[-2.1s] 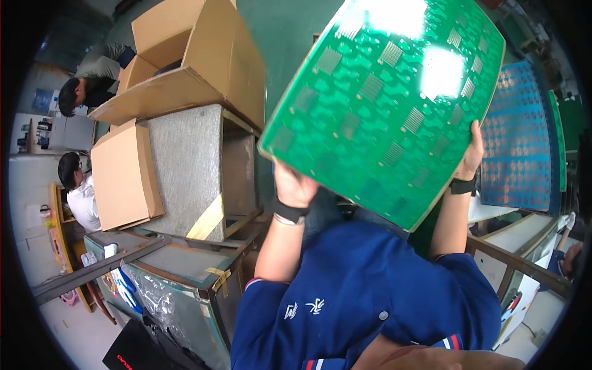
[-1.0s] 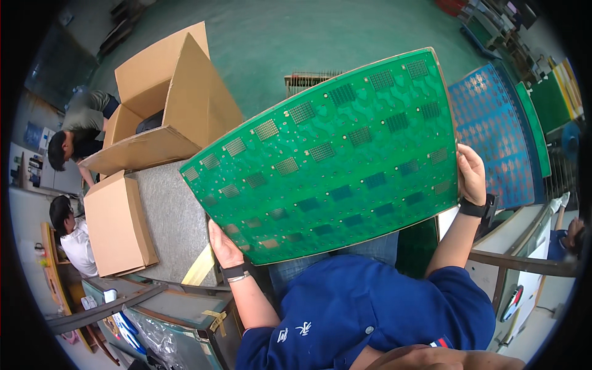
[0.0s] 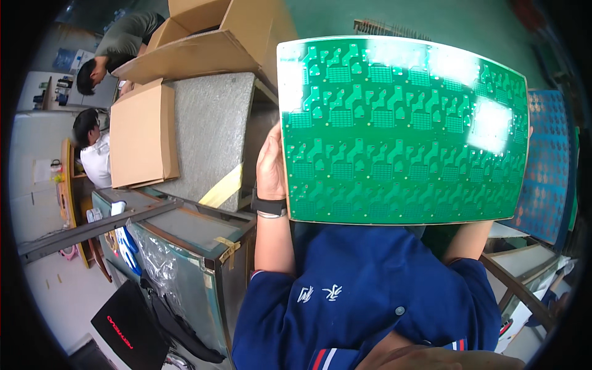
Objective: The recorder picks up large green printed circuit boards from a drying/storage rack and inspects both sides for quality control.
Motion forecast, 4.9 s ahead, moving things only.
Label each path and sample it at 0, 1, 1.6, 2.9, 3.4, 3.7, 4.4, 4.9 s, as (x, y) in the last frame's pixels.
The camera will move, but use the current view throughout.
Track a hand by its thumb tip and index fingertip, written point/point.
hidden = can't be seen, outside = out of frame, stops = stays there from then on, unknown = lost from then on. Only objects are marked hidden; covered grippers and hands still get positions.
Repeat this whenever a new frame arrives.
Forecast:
large green circuit board: (407, 129) (392, 100) (402, 103) (406, 55) (394, 54) hidden hidden hidden
large green circuit board: hidden hidden hidden hidden hidden hidden (412, 56) (379, 57)
left hand: (275, 136)/(283, 116) (267, 135)/(273, 123) (251, 138)/(260, 127) (325, 124)/(327, 123) (322, 126)/(325, 124) (320, 129)/(323, 126) (323, 121)/(326, 121) (339, 124)/(340, 106)
right hand: (520, 135)/(506, 115) (513, 156)/(511, 141) (506, 166)/(507, 143) (413, 75)/(419, 65) (395, 70)/(400, 62) (376, 90)/(381, 79) (463, 76)/(455, 73) (468, 105)/(456, 94)

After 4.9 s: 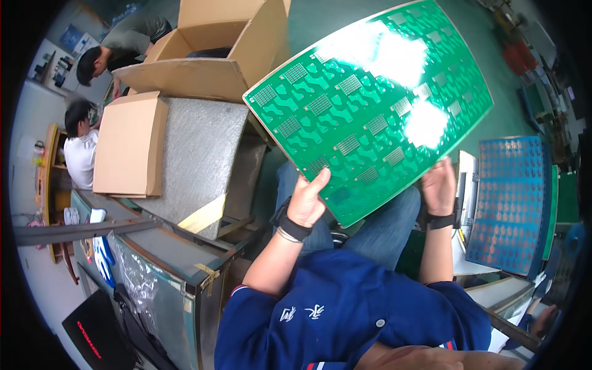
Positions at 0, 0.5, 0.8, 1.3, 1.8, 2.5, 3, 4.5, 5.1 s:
large green circuit board: (372, 109) (365, 148) (365, 156) (369, 169) (386, 207) (384, 185) (369, 161) (392, 158) (420, 123)
left hand: (327, 170)/(330, 153) (254, 182)/(259, 168) (248, 182)/(252, 169) (229, 185)/(237, 177) (261, 180)/(259, 166) (281, 186)/(290, 174) (267, 180)/(273, 164) (265, 183)/(271, 170) (302, 185)/(306, 181)
right hand: (447, 158)/(437, 147) (502, 184)/(504, 169) (499, 188)/(502, 172) (488, 190)/(484, 177) (498, 189)/(494, 175) (488, 193)/(480, 176) (490, 196)/(486, 184) (474, 191)/(473, 172) (432, 149)/(439, 139)

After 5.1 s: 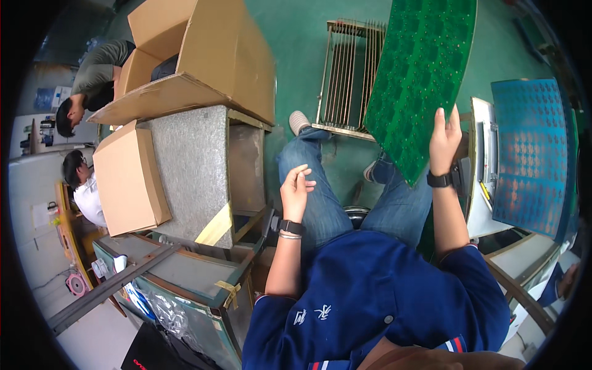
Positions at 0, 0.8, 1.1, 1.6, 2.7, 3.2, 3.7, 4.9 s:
large green circuit board: (421, 79) (367, 62) (364, 68) hidden hidden hidden hidden hidden
large green circuit board: hidden hidden hidden hidden (373, 93) (391, 120) (375, 133) (402, 167)
left hand: (303, 172)/(307, 166) (295, 172)/(298, 166) (299, 174)/(302, 168) (301, 172)/(305, 165) (304, 189)/(300, 166) (261, 193)/(262, 173) (239, 197)/(243, 178) (268, 192)/(267, 177)
right hand: (441, 109)/(447, 95) (372, 71)/(377, 61) (362, 86)/(364, 73) (356, 92)/(358, 92) (492, 131)/(485, 116) (520, 160)/(515, 145) (516, 156)/(504, 147) (521, 170)/(512, 146)

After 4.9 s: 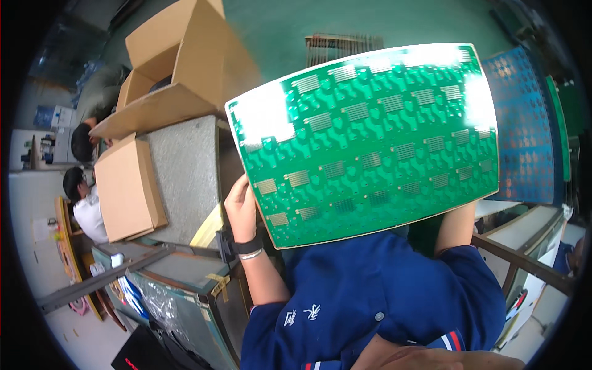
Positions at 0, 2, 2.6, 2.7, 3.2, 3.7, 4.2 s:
large green circuit board: (368, 143) (346, 65) (337, 79) hidden hidden hidden hidden
large green circuit board: hidden hidden hidden hidden (330, 65) (369, 85) (373, 93)
left hand: (253, 184)/(252, 172) (282, 166)/(285, 161) (284, 172)/(287, 167) (284, 174)/(286, 169) (286, 170)/(288, 165) (287, 146)/(299, 144) (284, 107)/(289, 88)
right hand: (493, 131)/(477, 110) (354, 89)/(360, 76) (337, 98)/(339, 86) (331, 107)/(334, 94) (333, 100)/(335, 97) (450, 114)/(438, 107) (481, 128)/(465, 112)

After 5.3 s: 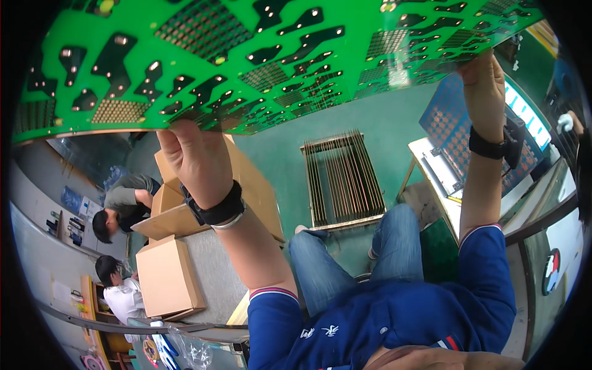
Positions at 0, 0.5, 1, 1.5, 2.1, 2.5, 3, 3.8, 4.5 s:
large green circuit board: (268, 51) (260, 63) (333, 58) (358, 129) (359, 156) (349, 153) (378, 210) (356, 189) (353, 182)
left hand: (170, 132)/(165, 97) (188, 132)/(184, 105) (227, 120)/(226, 92) (307, 183)/(309, 167) (300, 181)/(304, 179) (291, 188)/(294, 184) (302, 195)/(296, 187) (288, 193)/(290, 180) (293, 197)/(289, 183)
right hand: (486, 50)/(464, 52) (485, 57)/(464, 49) (476, 65)/(458, 52) (453, 100)/(439, 92) (438, 159)/(429, 153) (435, 164)/(426, 159) (437, 150)/(436, 141) (422, 146)/(417, 129) (423, 149)/(418, 133)

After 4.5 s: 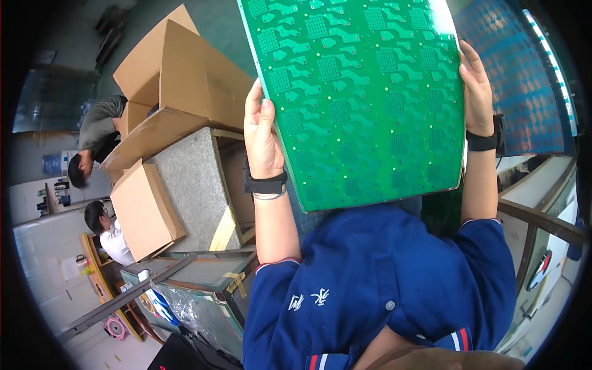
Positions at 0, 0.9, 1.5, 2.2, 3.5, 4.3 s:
large green circuit board: (361, 83) (343, 34) (338, 58) (316, 53) hidden hidden
left hand: (269, 101)/(264, 79) (273, 113)/(266, 93) (283, 107)/(277, 94) (283, 139)/(283, 137) (280, 143)/(280, 140) (281, 136)/(281, 134)
right hand: (463, 66)/(457, 44) (454, 79)/(452, 62) (424, 78)/(413, 65) (328, 66)/(329, 55) (316, 91)/(317, 79) (395, 30)/(387, 30)

